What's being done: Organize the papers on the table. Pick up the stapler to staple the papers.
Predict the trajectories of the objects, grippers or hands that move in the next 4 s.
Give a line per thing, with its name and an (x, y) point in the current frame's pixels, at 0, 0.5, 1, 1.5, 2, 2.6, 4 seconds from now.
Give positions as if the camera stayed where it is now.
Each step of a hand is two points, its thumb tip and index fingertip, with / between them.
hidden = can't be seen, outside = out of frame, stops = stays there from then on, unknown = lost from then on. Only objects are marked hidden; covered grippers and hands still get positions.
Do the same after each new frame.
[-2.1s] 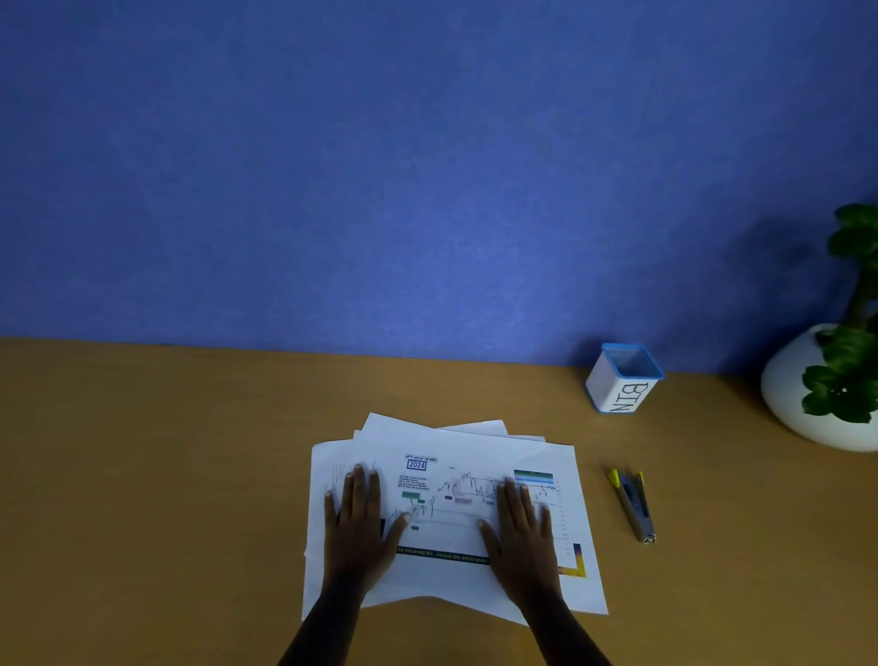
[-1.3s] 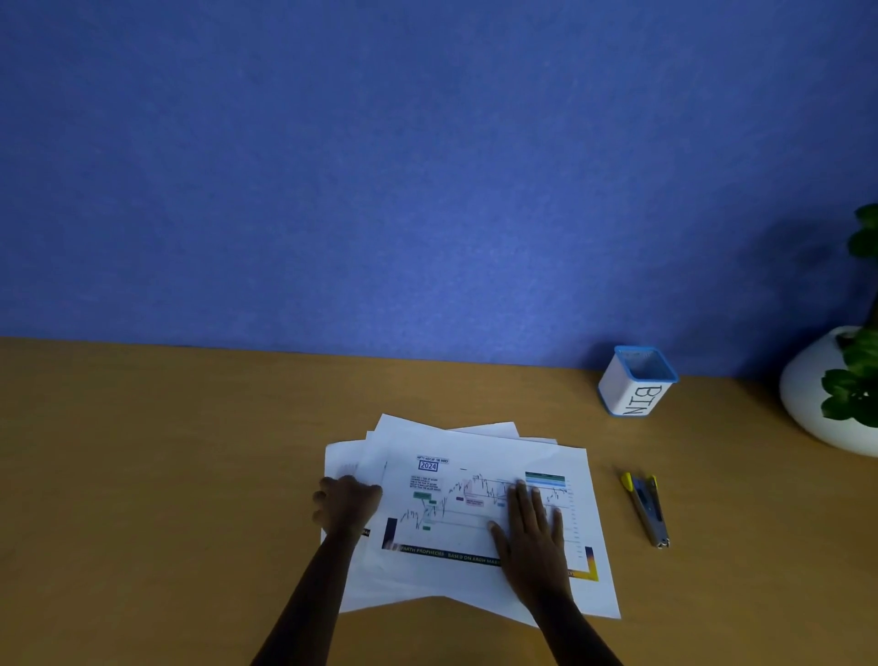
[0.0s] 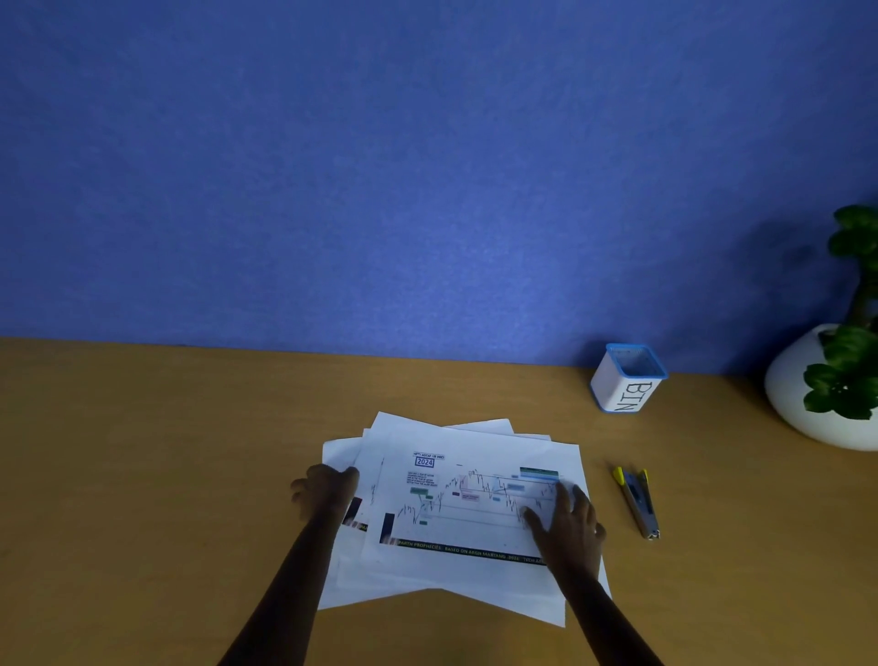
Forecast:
stack of printed white papers: (460, 511) (458, 510) (460, 473) (462, 380) (472, 406) (493, 393) (471, 443)
left hand: (346, 476)/(320, 480) (357, 482)/(333, 490) (378, 402)/(382, 398) (404, 326)/(412, 322) (483, 301)/(449, 233) (474, 308)/(442, 279) (415, 369)/(405, 346)
right hand: (524, 507)/(560, 479) (523, 507)/(558, 478) (513, 463)/(533, 433) (489, 433)/(474, 400) (524, 324)/(522, 329) (519, 306)/(518, 299) (616, 486)/(630, 468)

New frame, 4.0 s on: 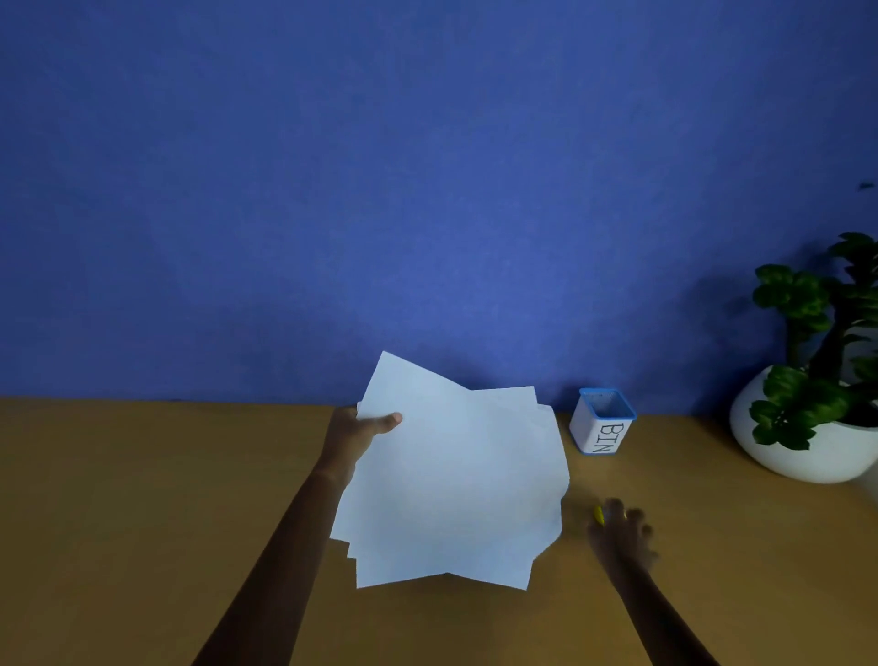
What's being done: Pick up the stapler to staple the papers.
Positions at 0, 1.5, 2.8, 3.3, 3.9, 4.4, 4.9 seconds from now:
stack of printed white papers: (453, 481) (430, 444) (432, 480) (465, 428) (455, 441) (459, 444) (459, 451)
grey and yellow stapler: (615, 533) (565, 436) (478, 452) (478, 445) stops
left hand: (401, 414)/(392, 393) (387, 400)/(375, 392) (427, 405)/(429, 392) (438, 391)/(434, 385) (446, 389)/(429, 375) (440, 388)/(426, 378) (438, 388)/(426, 378)
right hand: (594, 524)/(607, 506) (562, 402)/(547, 404) (465, 411)/(444, 424) (459, 401)/(439, 418) stops

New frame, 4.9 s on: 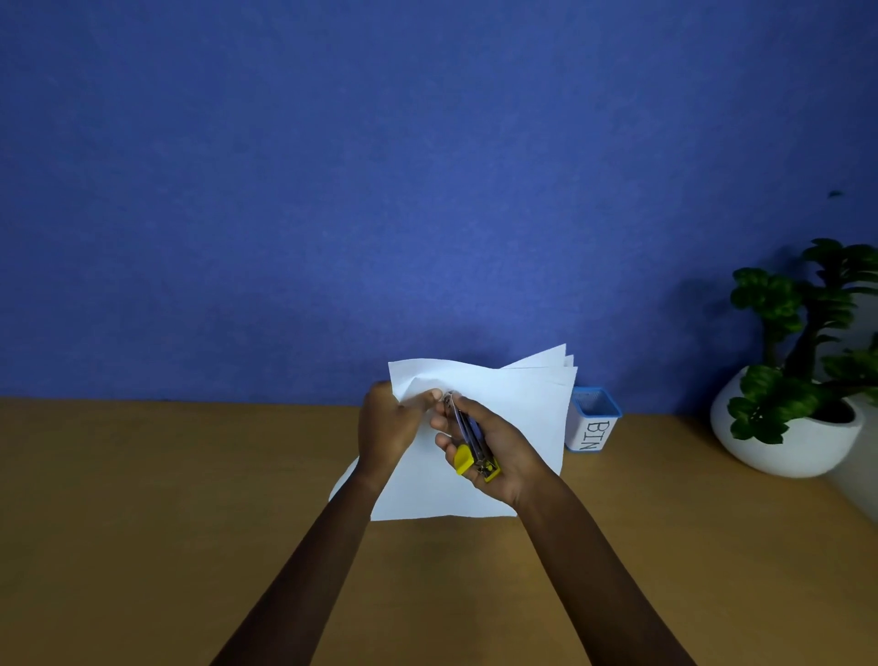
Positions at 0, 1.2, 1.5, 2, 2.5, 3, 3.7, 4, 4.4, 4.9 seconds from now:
stack of printed white papers: (450, 446) (444, 456) (448, 459) (442, 465) (444, 449) (464, 418) (490, 404) (450, 456) (448, 461) (446, 463)
grey and yellow stapler: (471, 438) (468, 438) (520, 423) (471, 448) (470, 439) (465, 433) (472, 437) (485, 421) (480, 409) (480, 406)
left hand: (430, 384)/(418, 376) (435, 389)/(411, 376) (425, 389)/(400, 384) (431, 396)/(428, 392) (434, 392)/(428, 387) (430, 390)/(424, 390) (436, 371)/(426, 365) (439, 374)/(427, 365) (445, 372)/(424, 363) (443, 374)/(420, 363)
right hand: (453, 397)/(432, 411) (454, 393)/(447, 418) (501, 381)/(499, 403) (452, 401)/(431, 422) (453, 397)/(435, 409) (451, 391)/(436, 399) (465, 396)/(447, 411) (463, 390)/(478, 387) (457, 382)/(469, 371) (459, 385)/(474, 370)

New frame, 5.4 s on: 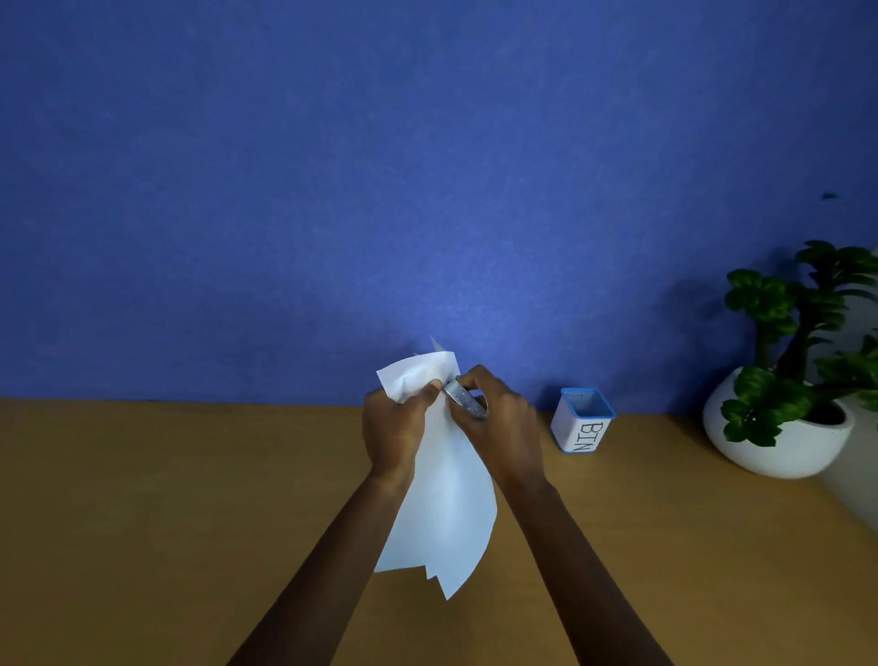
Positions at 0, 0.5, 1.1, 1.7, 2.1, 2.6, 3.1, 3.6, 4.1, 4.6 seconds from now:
stack of printed white papers: (439, 474) (442, 472) (449, 470) (433, 473) (429, 459) (434, 452) (439, 425) (456, 374) (456, 445) (450, 458)
grey and yellow stapler: (472, 411) (469, 414) (490, 447) (483, 458) (470, 434) (468, 431) (470, 425) (463, 430) (473, 409) (472, 393)
left hand: (435, 374)/(407, 367) (435, 378)/(420, 370) (442, 376)/(432, 368) (426, 389)/(418, 389) (429, 385)/(417, 379) (431, 378)/(419, 370) (434, 379)/(418, 369) (443, 372)/(439, 364) (438, 364)/(429, 358) (438, 365)/(417, 358)
right hand: (453, 391)/(460, 378) (448, 403)/(456, 383) (465, 393)/(459, 380) (487, 427)/(465, 429) (450, 386)/(435, 401) (446, 389)/(432, 397) (449, 381)/(433, 387) (442, 390)/(438, 394) (454, 366)/(469, 369) (448, 374)/(457, 366)

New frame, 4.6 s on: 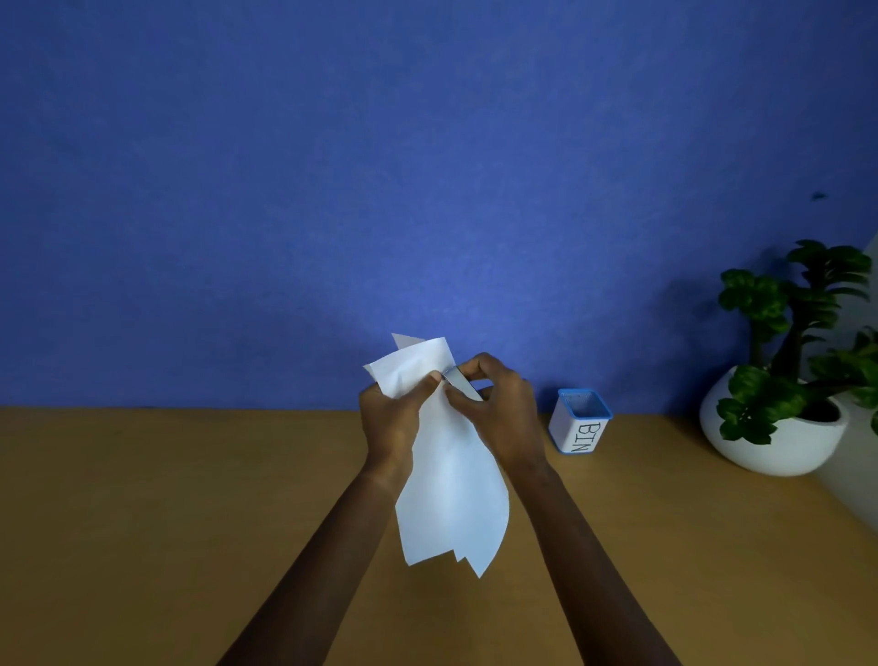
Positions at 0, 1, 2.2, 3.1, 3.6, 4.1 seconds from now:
stack of printed white papers: (449, 460) (447, 471) (429, 478) (438, 483) (443, 483) (446, 485)
grey and yellow stapler: (469, 395) (477, 427) (477, 431) (463, 414) (467, 408) (470, 409)
left hand: (435, 368)/(414, 361) (433, 378)/(423, 372) (428, 389)/(417, 382) (429, 381)/(411, 372) (435, 382)/(414, 374) (436, 380)/(418, 371)
right hand: (445, 377)/(454, 369) (452, 392)/(455, 361) (463, 418)/(456, 420) (449, 412)/(452, 383) (455, 402)/(461, 373) (460, 404)/(460, 381)

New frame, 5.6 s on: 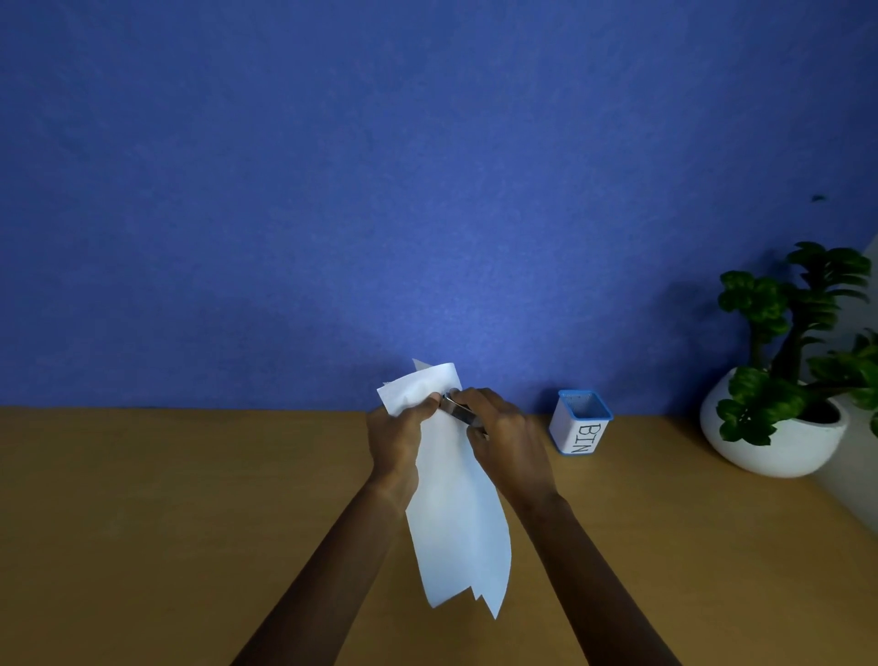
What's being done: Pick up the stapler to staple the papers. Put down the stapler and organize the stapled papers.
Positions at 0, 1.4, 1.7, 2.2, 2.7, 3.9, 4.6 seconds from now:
stack of printed white papers: (454, 492) (474, 501) (459, 476) (450, 478) (451, 481) (492, 467) (445, 476)
grey and yellow stapler: (468, 416) (492, 418) (480, 443) (549, 516) (560, 555) (578, 561) (578, 561)
left hand: (437, 393)/(414, 383) (450, 421)/(441, 421) (435, 399)/(426, 403) (423, 394)/(409, 391) (420, 395)/(404, 394) (454, 369)/(466, 365) (444, 380)/(440, 385)
right hand: (462, 430)/(455, 403) (471, 468)/(457, 423) (465, 455)/(446, 444) (540, 512)/(538, 502) (553, 543)/(552, 540) (481, 403)/(468, 395) (500, 341)/(504, 299)

